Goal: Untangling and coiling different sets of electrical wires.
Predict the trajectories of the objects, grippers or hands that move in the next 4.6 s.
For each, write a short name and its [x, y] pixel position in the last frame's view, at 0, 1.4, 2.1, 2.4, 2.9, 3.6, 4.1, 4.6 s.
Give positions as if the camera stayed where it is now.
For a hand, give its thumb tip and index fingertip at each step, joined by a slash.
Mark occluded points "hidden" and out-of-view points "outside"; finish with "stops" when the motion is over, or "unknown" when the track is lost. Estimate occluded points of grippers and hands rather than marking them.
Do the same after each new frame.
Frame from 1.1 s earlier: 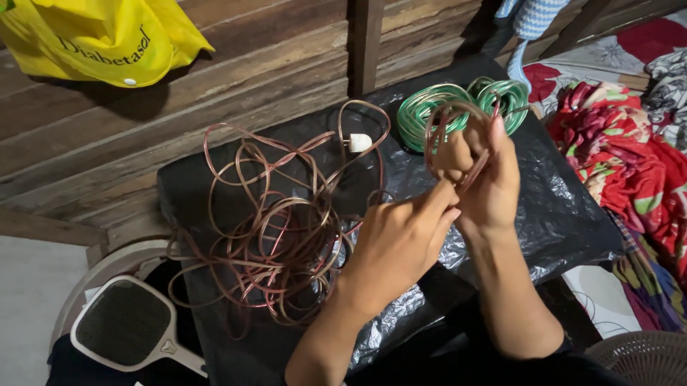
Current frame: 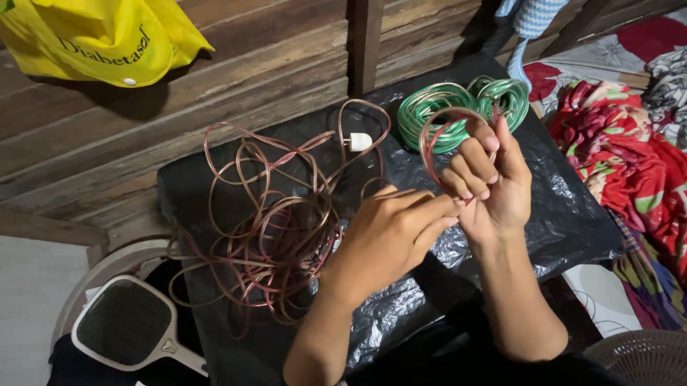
reddish-brown electrical wire with white plug: [451, 148] [435, 194] [538, 151] [571, 162] [544, 178] [452, 173] [440, 180] [414, 190]
left hand: [454, 221]/[453, 209] [408, 170]/[424, 144] [427, 246]/[430, 233] [383, 206]/[393, 204] [384, 170]/[395, 160] [387, 196]/[416, 189] [416, 211]/[416, 201] [421, 213]/[415, 201]
right hand: [508, 120]/[498, 150] [493, 159]/[478, 206] [647, 118]/[622, 182] [686, 132]/[682, 185] [657, 125]/[646, 189] [516, 127]/[510, 168] [502, 131]/[493, 176] [444, 150]/[436, 189]

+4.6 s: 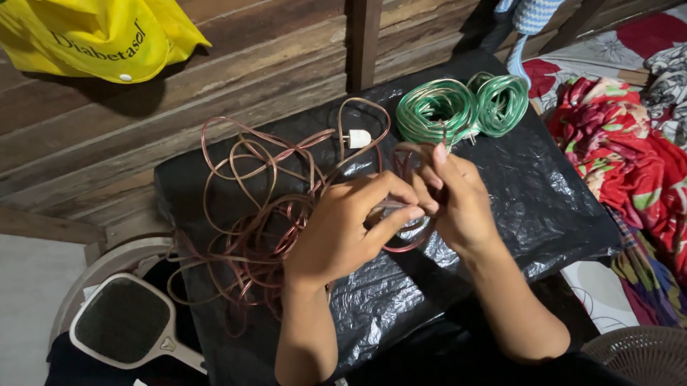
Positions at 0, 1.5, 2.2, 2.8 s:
reddish-brown electrical wire with white plug: [413, 188] [431, 175] [429, 177] [404, 192]
left hand: [420, 211]/[414, 198] [393, 187]/[388, 171] [392, 191]/[389, 183] [379, 181]/[379, 168]
right hand: [443, 146]/[435, 186] [495, 129]/[476, 167] [495, 126]/[477, 168] [443, 148]/[440, 196]

